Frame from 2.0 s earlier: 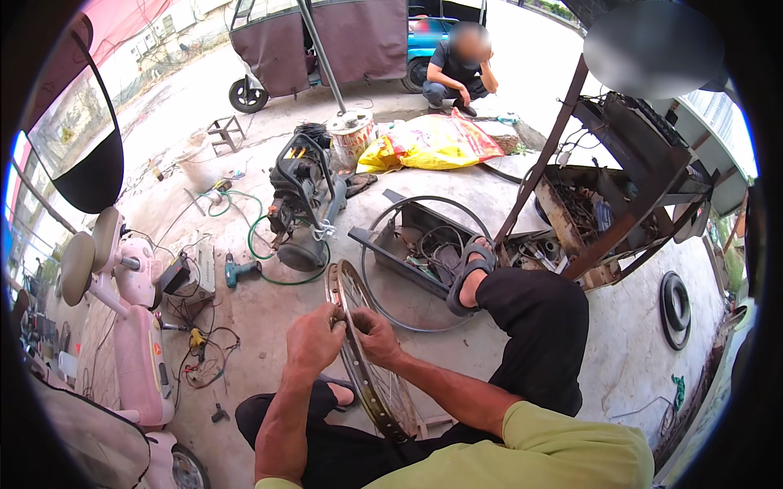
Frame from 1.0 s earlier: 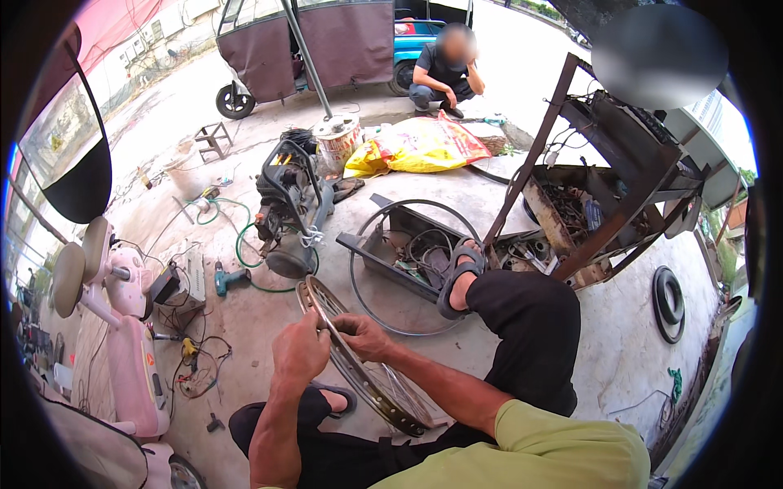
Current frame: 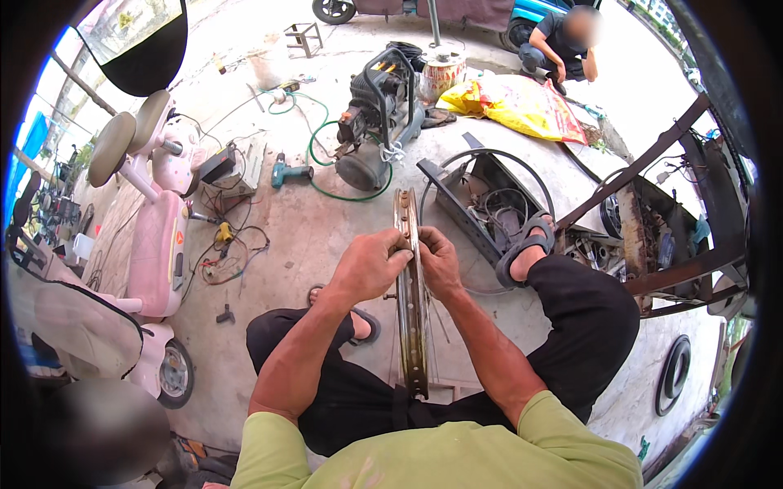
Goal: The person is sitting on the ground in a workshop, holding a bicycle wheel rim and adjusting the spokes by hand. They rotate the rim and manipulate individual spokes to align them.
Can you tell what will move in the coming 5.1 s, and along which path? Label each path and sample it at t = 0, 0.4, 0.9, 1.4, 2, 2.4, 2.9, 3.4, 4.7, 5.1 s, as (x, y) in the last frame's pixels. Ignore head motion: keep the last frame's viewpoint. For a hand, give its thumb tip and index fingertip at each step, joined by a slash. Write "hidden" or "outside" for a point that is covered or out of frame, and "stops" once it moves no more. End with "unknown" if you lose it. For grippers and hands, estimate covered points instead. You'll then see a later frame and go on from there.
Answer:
spoked metal bicycle wheel rim: (411, 297) (408, 297) (406, 299) (406, 304) (405, 303) (406, 302) (407, 303) (407, 303) (398, 304) (392, 303)
left hand: (406, 253)/(402, 248) (398, 239)/(394, 234) (401, 243)/(403, 235) (404, 246)/(405, 236) (404, 247)/(401, 239) (405, 247)/(401, 240) (406, 242)/(404, 237) (408, 244)/(406, 237) (388, 176)/(390, 199) (397, 179)/(396, 200)
right hand: (411, 240)/(409, 235) (406, 243)/(399, 245) (411, 244)/(402, 243) (413, 246)/(406, 243) (414, 246)/(407, 241) (415, 243)/(407, 240) (417, 242)/(408, 238) (422, 242)/(412, 239) (394, 268)/(393, 261) (384, 267)/(381, 263)

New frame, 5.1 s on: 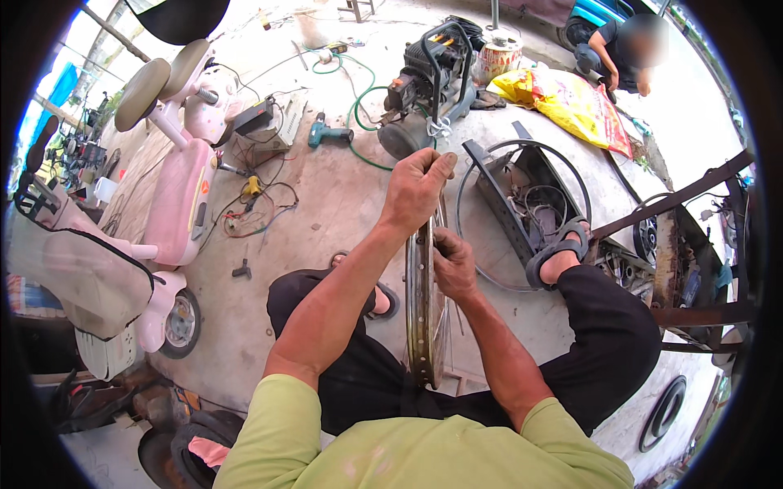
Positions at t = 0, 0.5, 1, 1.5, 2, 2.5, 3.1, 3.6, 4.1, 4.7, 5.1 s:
spoked metal bicycle wheel rim: (425, 287) (426, 288) (427, 294) (423, 292) (429, 288) (433, 287) (443, 285) (442, 284) (440, 282) (441, 284) (452, 282)
left hand: (452, 156)/(447, 178) (450, 153)/(448, 176) (461, 157)/(457, 178) (460, 162)/(454, 180) (438, 233)/(436, 225) (436, 244)/(434, 236) (435, 248)/(431, 239) (437, 223)/(431, 221) (409, 154)/(419, 171) (436, 155)/(437, 177) (438, 159)/(439, 180)
right hand: (421, 247)/(418, 242) (421, 248)/(418, 240) (433, 247)/(427, 243) (430, 249)/(425, 248) (445, 239)/(438, 236) (443, 246)/(435, 239) (438, 249)/(431, 242) (442, 248)/(435, 242) (458, 244)/(442, 241) (442, 215)/(441, 210) (438, 214)/(431, 214)

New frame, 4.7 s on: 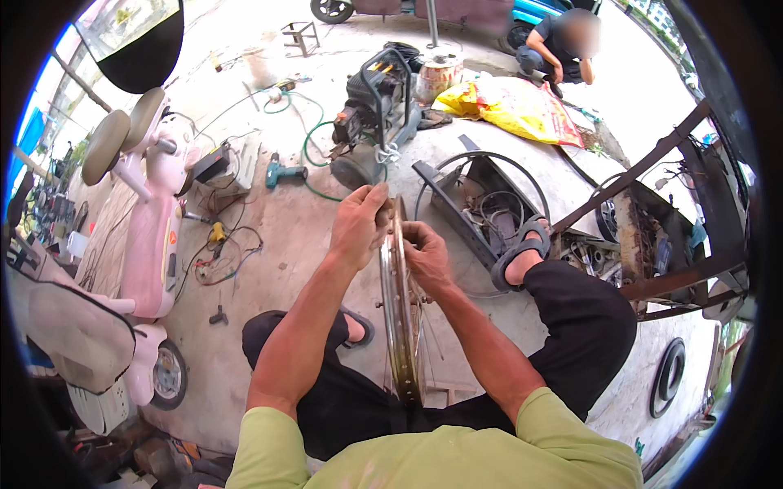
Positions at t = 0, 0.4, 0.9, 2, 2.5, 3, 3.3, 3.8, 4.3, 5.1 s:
spoked metal bicycle wheel rim: (401, 304) (412, 300) (412, 288) (410, 289) (413, 289) (413, 289) (413, 290) (414, 288) (419, 298) (440, 311)
left hand: (376, 184)/(381, 205) (378, 188)/(382, 208) (387, 190)/(389, 210) (386, 196)/(387, 216) (386, 197)/(387, 216) (387, 198)/(388, 216) (388, 198)/(389, 215) (382, 197)/(383, 214) (371, 194)/(369, 212) (421, 204)/(413, 219)
right hand: (393, 239)/(392, 235) (389, 239)/(383, 240) (388, 257)/(381, 250) (382, 261)/(373, 256) (383, 261)/(373, 254) (384, 260)/(373, 255) (383, 264)/(374, 257) (378, 264)/(366, 253) (368, 266)/(358, 254) (402, 270)/(396, 256)

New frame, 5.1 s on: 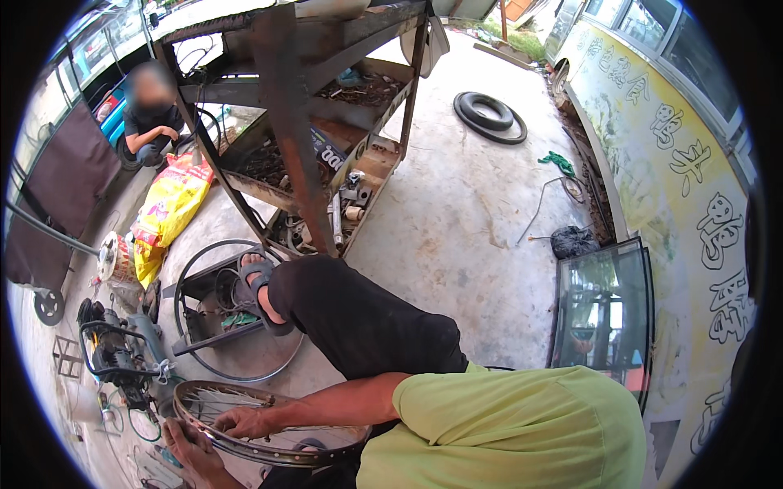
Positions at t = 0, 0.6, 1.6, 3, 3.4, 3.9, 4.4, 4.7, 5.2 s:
spoked metal bicycle wheel rim: (267, 423) (265, 425) (256, 436) (248, 450) (249, 452) (245, 442) stops
left hand: (168, 420)/(178, 429) (172, 419)/(184, 425) (179, 436)/(191, 440) (172, 448)/(182, 450) (171, 450)/(182, 451) (209, 450)/(207, 446) stops
right hand: (223, 442)/(215, 438) (226, 438)/(218, 437) (229, 448)/(223, 449) (225, 457)/(221, 459) (225, 455)/(222, 458) (219, 440)/(218, 444) stops

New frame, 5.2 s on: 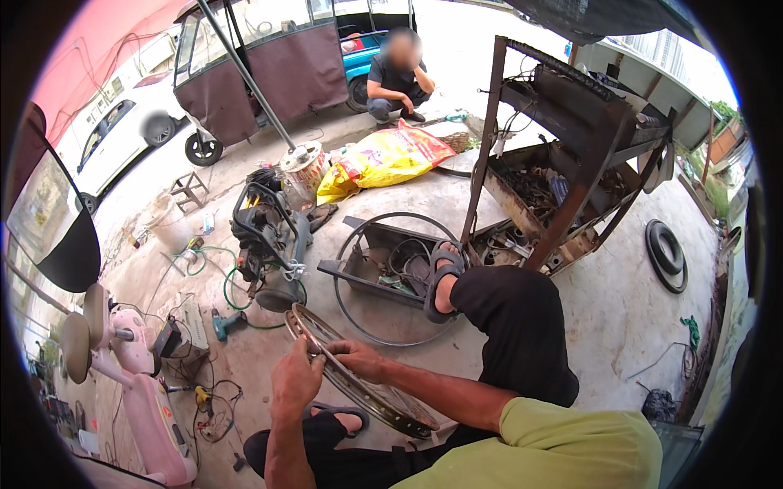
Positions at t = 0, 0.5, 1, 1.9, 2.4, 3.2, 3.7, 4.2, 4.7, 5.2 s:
spoked metal bicycle wheel rim: (358, 373) (362, 372) (357, 375) (382, 380) (380, 372) (372, 375) (368, 376) stops
left hand: (319, 359)/(311, 353) (275, 341)/(284, 341) (277, 316)/(288, 325) (325, 327)/(326, 325) (321, 313)/(325, 329) (311, 318)/(316, 332) (317, 320)/(320, 332) (313, 320)/(319, 332) (306, 316)/(317, 329) (286, 308)/(298, 320)
right hand: (326, 360)/(318, 360) (331, 355)/(324, 357) (326, 362)/(319, 363) (328, 350)/(327, 343) stops

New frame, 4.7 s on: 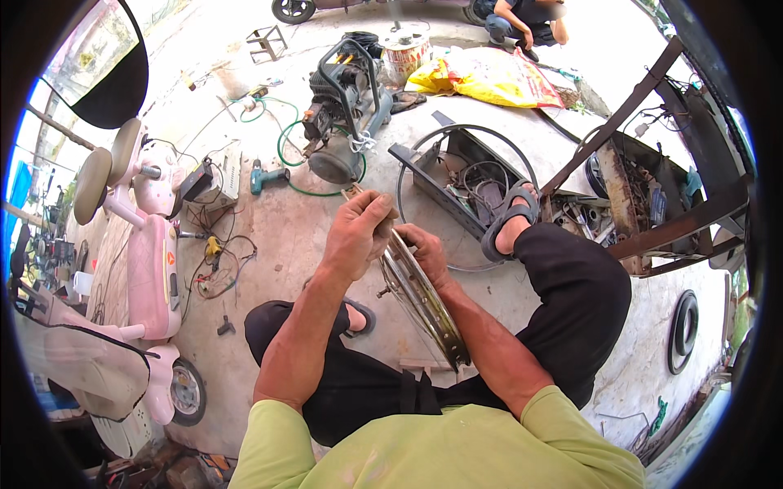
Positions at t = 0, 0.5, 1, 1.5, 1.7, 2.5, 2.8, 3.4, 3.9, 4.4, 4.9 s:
left hand: (383, 195)/(389, 215) (361, 178)/(368, 196) (373, 181)/(377, 198) (375, 182)/(378, 200) (372, 182)/(376, 199) stops

